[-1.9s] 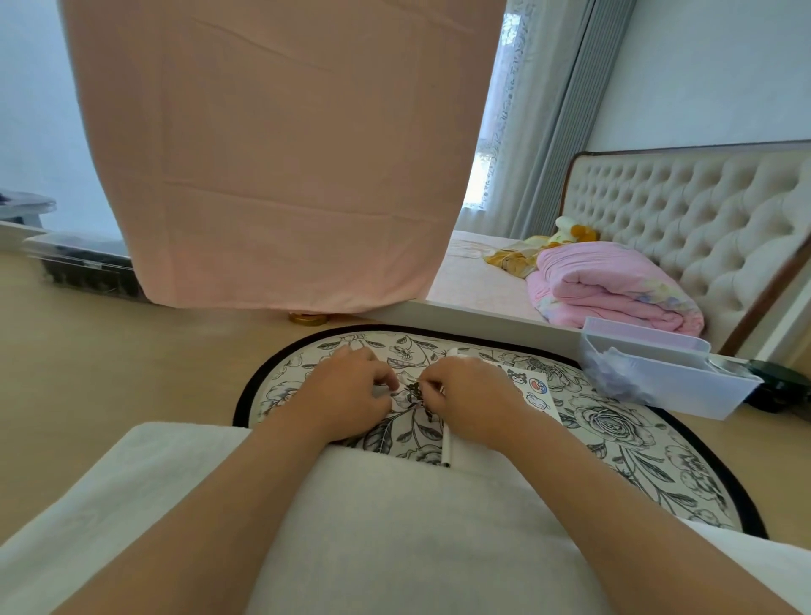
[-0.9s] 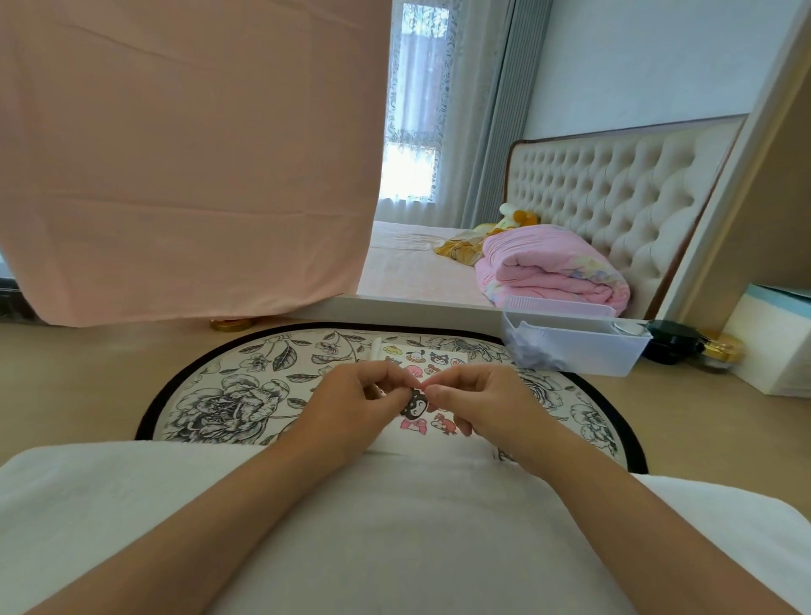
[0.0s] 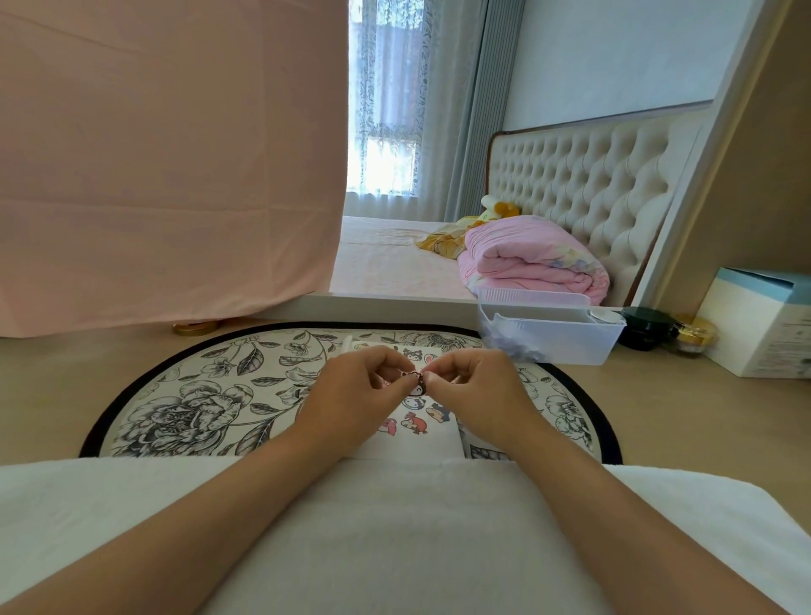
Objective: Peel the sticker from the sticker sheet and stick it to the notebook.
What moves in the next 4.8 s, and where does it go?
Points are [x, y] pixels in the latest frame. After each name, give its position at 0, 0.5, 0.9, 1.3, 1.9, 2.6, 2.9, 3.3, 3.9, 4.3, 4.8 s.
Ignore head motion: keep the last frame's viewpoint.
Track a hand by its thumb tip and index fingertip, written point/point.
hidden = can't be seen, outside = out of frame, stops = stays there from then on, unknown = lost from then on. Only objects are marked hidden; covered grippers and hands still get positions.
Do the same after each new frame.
black and white cartoon sticker: [414, 384] [404, 381] [397, 372] [402, 380] [400, 385] [402, 377] [405, 373] [405, 376] [401, 371] [412, 370] [445, 339]
left hand: [415, 376]/[413, 370] [409, 379]/[408, 383] [402, 370]/[400, 377] [409, 375]/[408, 382] [404, 384]/[404, 388] [406, 376]/[397, 369] [406, 372]/[406, 375] [406, 376]/[406, 386] [401, 373]/[402, 386] [404, 371]/[416, 377] [435, 337]/[436, 348]
right hand: [425, 376]/[420, 378] [412, 375]/[409, 376] [414, 364]/[408, 379] [414, 370]/[406, 382] [412, 379]/[407, 387] [418, 371]/[409, 388] [415, 366]/[407, 380] [409, 374]/[406, 382] [409, 371]/[404, 372] [415, 364]/[412, 370] [460, 327]/[456, 335]

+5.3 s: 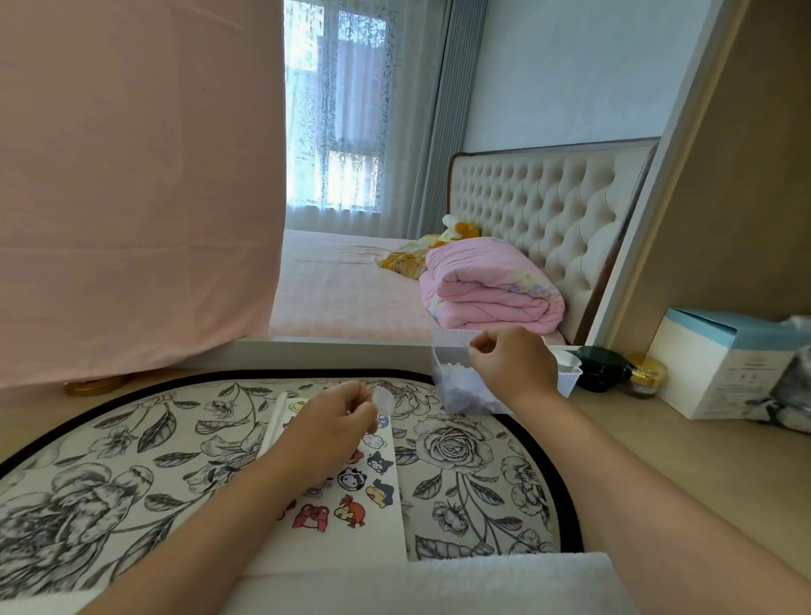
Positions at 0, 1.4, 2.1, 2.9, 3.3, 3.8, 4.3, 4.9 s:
black and white cartoon sticker: [381, 401] [328, 447] [374, 430] [376, 518] [376, 516] [376, 527] stops
left hand: [366, 406]/[375, 422] [312, 452]/[311, 468] [338, 477]/[348, 413] [333, 488]/[344, 460] [331, 488]/[343, 463] [333, 527]/[369, 530] [344, 538]/[370, 512] [360, 574]/[375, 542]
right hand: [472, 345]/[469, 348] [330, 465]/[338, 456] [382, 427]/[381, 437] [375, 507]/[399, 534] [375, 510]/[393, 532] [364, 518]/[390, 516] [388, 550]/[368, 518] [390, 548]/[369, 514]

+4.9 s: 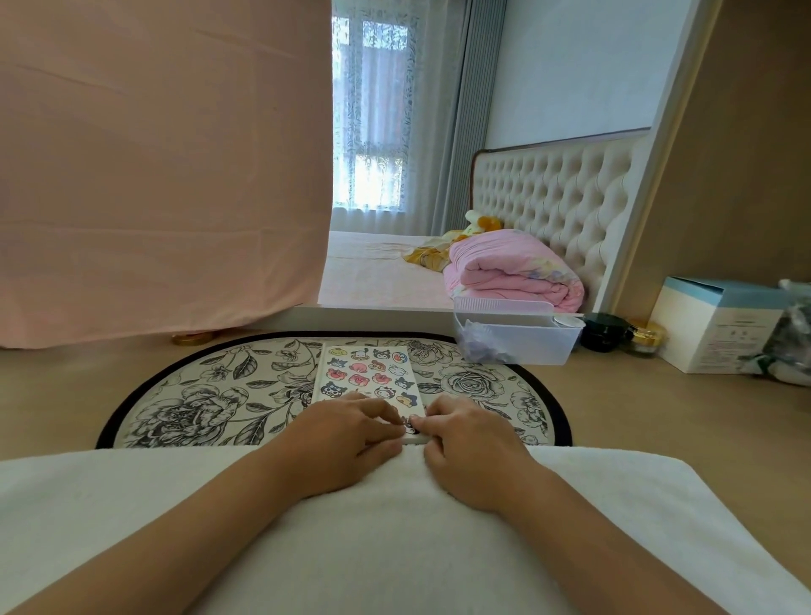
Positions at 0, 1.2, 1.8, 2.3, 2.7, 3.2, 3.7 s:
left hand: [402, 439]/[411, 433] [405, 434]/[415, 413] [369, 359]/[375, 337] [362, 368]/[364, 343] [363, 367]/[367, 342] [361, 391]/[366, 360] [361, 389]/[366, 359]
right hand: [423, 432]/[406, 417] [422, 439]/[409, 432] [377, 367]/[378, 337] [376, 376]/[387, 349] [371, 387]/[379, 358] [388, 393]/[398, 361] [409, 402]/[413, 370]

